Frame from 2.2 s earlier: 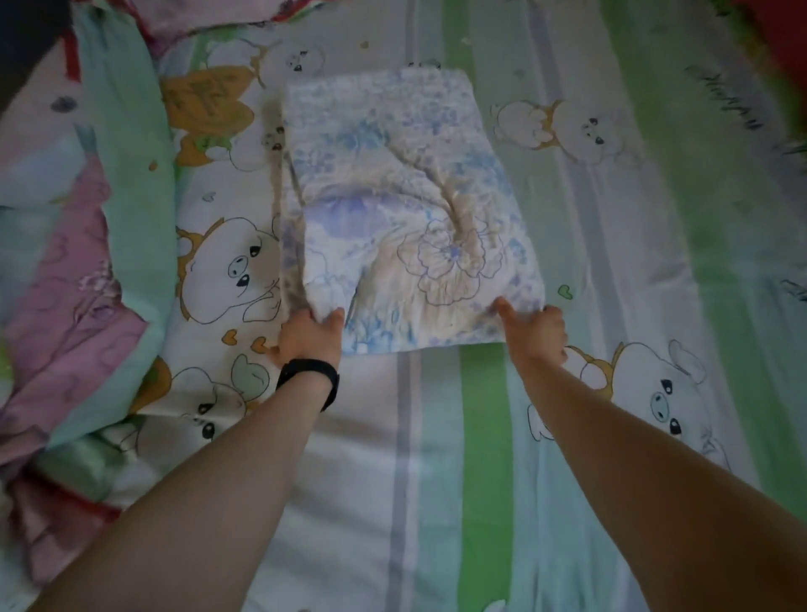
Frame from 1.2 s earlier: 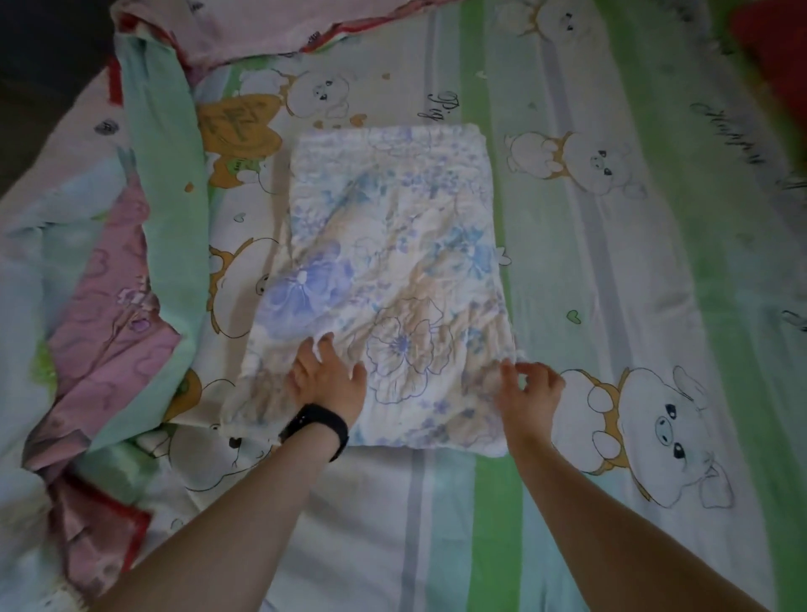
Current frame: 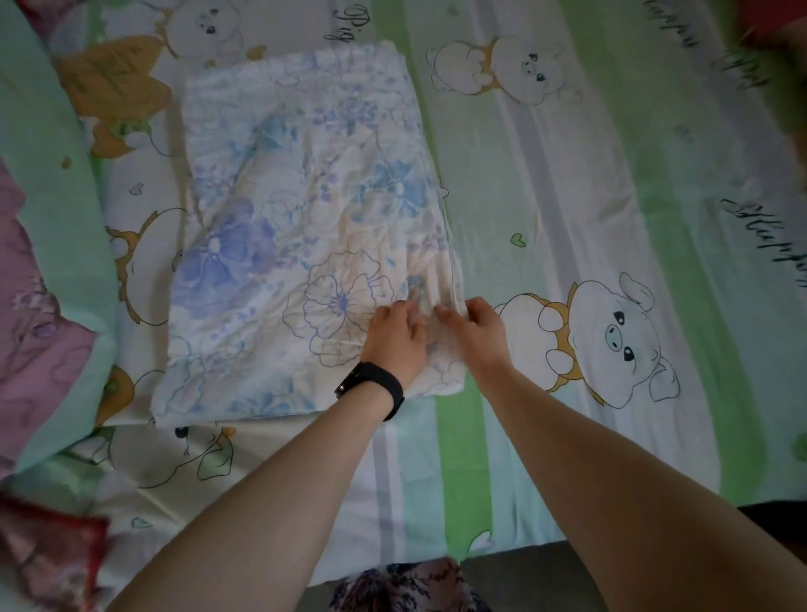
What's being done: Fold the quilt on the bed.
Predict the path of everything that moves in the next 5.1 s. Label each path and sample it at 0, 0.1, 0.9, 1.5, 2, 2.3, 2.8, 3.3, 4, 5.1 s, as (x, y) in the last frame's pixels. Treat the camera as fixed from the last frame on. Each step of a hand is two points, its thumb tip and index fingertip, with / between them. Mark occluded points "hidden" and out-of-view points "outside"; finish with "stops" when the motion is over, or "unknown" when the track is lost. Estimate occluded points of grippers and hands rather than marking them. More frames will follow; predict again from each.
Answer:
white floral quilt: (313, 233) (312, 235) (325, 237) (329, 235) (314, 234) (318, 234) (314, 205) (307, 162) (313, 176) (323, 168)
left hand: (419, 316)/(416, 302) (415, 320)/(412, 308) (186, 221)/(173, 230) (248, 305)/(235, 274) (249, 415)/(264, 349) (221, 387)/(263, 339) (236, 307)/(235, 308) (199, 41)/(188, 42) (264, 82)/(246, 50) (269, 83)/(253, 56)
right hand: (435, 303)/(453, 323) (437, 307)/(456, 326) (319, 245)/(339, 226) (337, 304)/(347, 287) (420, 417)/(375, 349) (413, 375)/(394, 353) (371, 284)/(373, 283) (326, 30)/(340, 27) (292, 84)/(308, 54) (293, 78)/(306, 50)

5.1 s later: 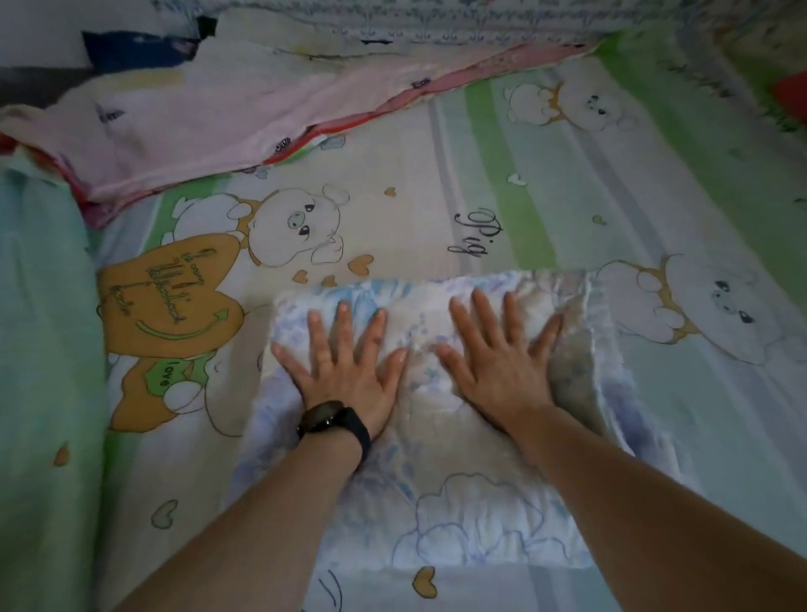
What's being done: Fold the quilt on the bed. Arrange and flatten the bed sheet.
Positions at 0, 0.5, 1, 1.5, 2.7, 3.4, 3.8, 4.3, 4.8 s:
left hand: (403, 345)/(380, 302) (377, 377)/(346, 329) (442, 454)/(429, 389) (463, 569)/(423, 475) unknown
right hand: (442, 343)/(455, 294) (494, 372)/(492, 330) (520, 462)/(506, 402) (574, 563)/(578, 483) unknown

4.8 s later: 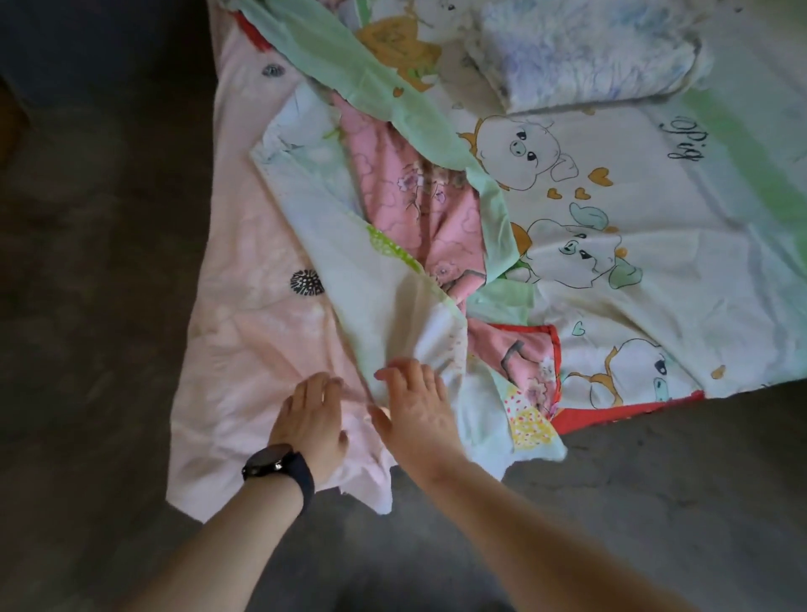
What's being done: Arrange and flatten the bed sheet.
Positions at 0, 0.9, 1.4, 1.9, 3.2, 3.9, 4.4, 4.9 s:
pale pink sheet: (258, 309) (250, 310) (236, 316) (243, 320) (149, 352) (201, 317) (275, 295) (236, 247)
pale green leaf-print sheet: (385, 290) (385, 290) (385, 290) (385, 290) (385, 290) (385, 290) (385, 290) (345, 275)
left hand: (351, 425)/(341, 371) (214, 476)/(236, 461) (164, 493)/(162, 498) (177, 512)/(183, 499) (60, 551)/(67, 553) (173, 416)/(198, 389) (233, 341)/(211, 306) (366, 286)/(347, 251)
right hand: (371, 409)/(381, 368) (284, 476)/(282, 471) (231, 490)/(234, 489) (225, 531)/(228, 504) (152, 580)/(159, 580) (241, 434)/(255, 432) (256, 486)/(250, 454) (387, 374)/(388, 339)

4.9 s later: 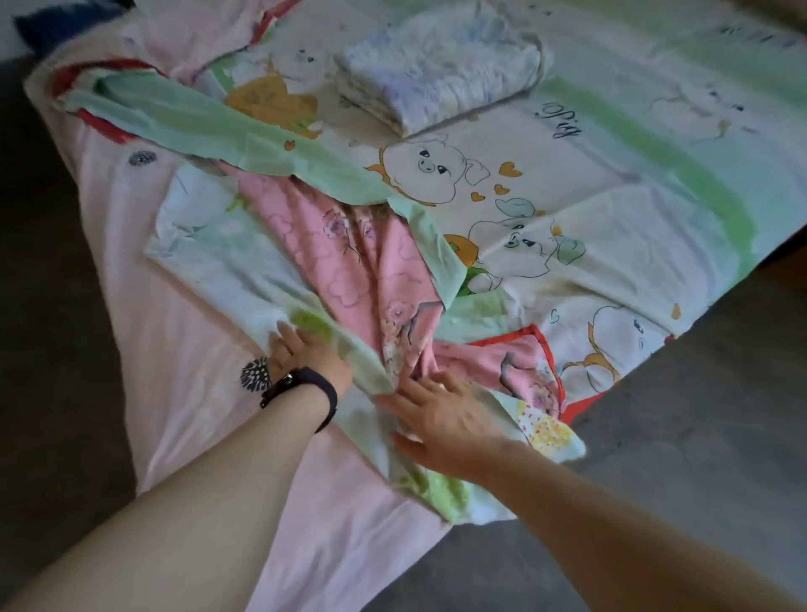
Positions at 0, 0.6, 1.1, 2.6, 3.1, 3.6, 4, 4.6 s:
green striped pig-print sheet: (567, 139) (567, 139) (567, 139) (567, 139) (567, 139) (569, 149) (564, 154) (513, 235)
pale green leaf-print sheet: (309, 347) (303, 371) (333, 386) (232, 341) stops
pink floral sheet with red trim: (359, 271) (359, 271) (359, 271) (359, 271) (404, 331) (394, 300) (362, 285) (270, 456)
left hand: (334, 350)/(298, 320) (294, 442)/(334, 425) (243, 536)/(264, 538) (252, 350)/(252, 323) (460, 335)/(466, 320) (430, 299)/(413, 312) (386, 343)/(381, 332) (252, 471)/(254, 461)
right hand: (397, 437)/(382, 398) (388, 534)/(379, 503) outside (452, 378)/(439, 361) (500, 356)/(526, 318) (494, 365)/(513, 368) (367, 498)/(368, 467) (311, 587)/(306, 595)

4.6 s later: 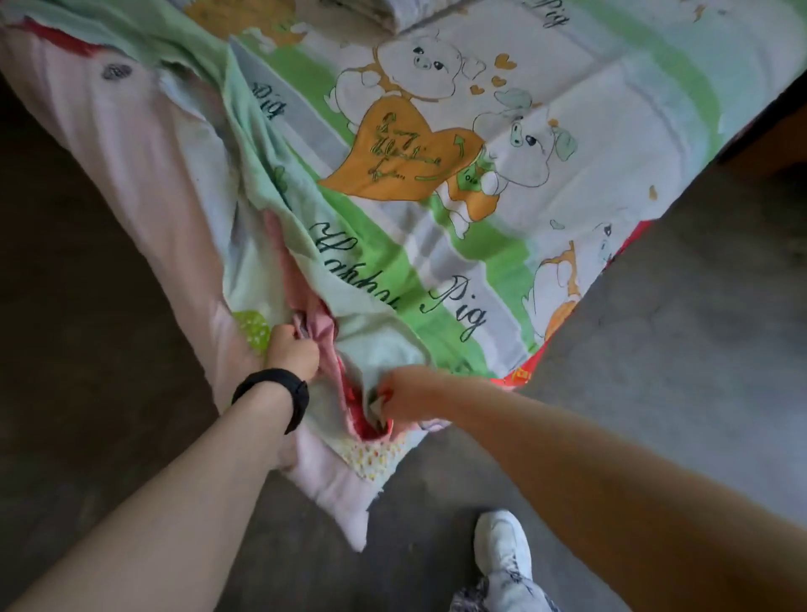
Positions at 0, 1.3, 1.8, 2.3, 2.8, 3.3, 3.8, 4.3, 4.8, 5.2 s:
green striped pig-print sheet: (517, 120) (463, 172) (453, 176) (447, 159) (445, 142) (426, 158) (431, 159) (442, 159) stops
pale pink sheet: (145, 202) (145, 202) (145, 202) (145, 202) (145, 202) (140, 244) (156, 287) (180, 323) (165, 299) (174, 320)
pink floral sheet with red trim: (322, 334) (316, 451) (282, 447) (288, 426) (278, 431) (190, 279) (113, 147) (46, 32) stops
left hand: (311, 343)/(309, 338) (256, 407)/(265, 419) (268, 434)/(272, 438) (257, 387)/(265, 394) (209, 383)/(226, 382) (241, 434)/(249, 435) (283, 486)/(275, 489) (258, 497)/(267, 491) (273, 480)/(274, 462) (244, 515)/(240, 523)
right hand: (387, 407)/(382, 416) (332, 499)/(346, 486) (309, 505)/(341, 513) (280, 444)/(286, 424) (224, 359)/(250, 369) (216, 433)/(241, 406) (276, 477)/(305, 437) (313, 465)/(328, 466) (300, 484)/(314, 481) (283, 489)/(303, 485)

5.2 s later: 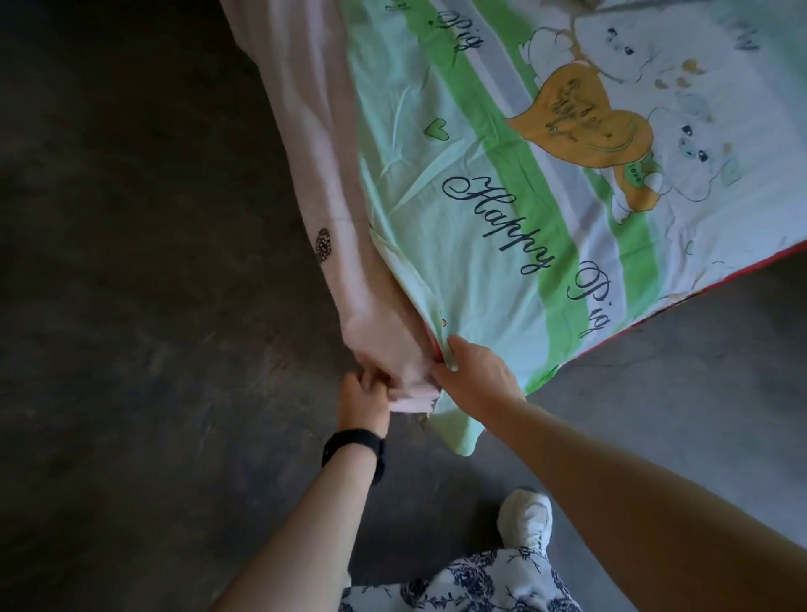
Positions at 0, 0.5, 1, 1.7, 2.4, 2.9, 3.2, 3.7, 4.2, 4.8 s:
green striped pig-print sheet: (593, 139) (608, 115) (606, 121) (600, 92) (584, 2) outside outside outside outside (528, 21)
pale pink sheet: (334, 202) (306, 108) stops
left hand: (378, 378)/(377, 382) (419, 296)/(406, 317) (419, 371)/(418, 369) (410, 224)/(374, 232) (395, 99)/(394, 117) (370, 133)/(366, 136) (360, 139)/(351, 135) (357, 25)/(377, 54) (360, 21)/(368, 31) (306, 40)/(295, 56)
right hand: (437, 361)/(454, 363) (438, 368)/(463, 364) (455, 304)/(447, 301) (440, 263)/(417, 254) (394, 92)/(398, 100) (353, 52)/(372, 53) (362, 51)/(366, 58) (368, 78)/(385, 88) (371, 117)/(388, 98) (361, 101)/(350, 111)

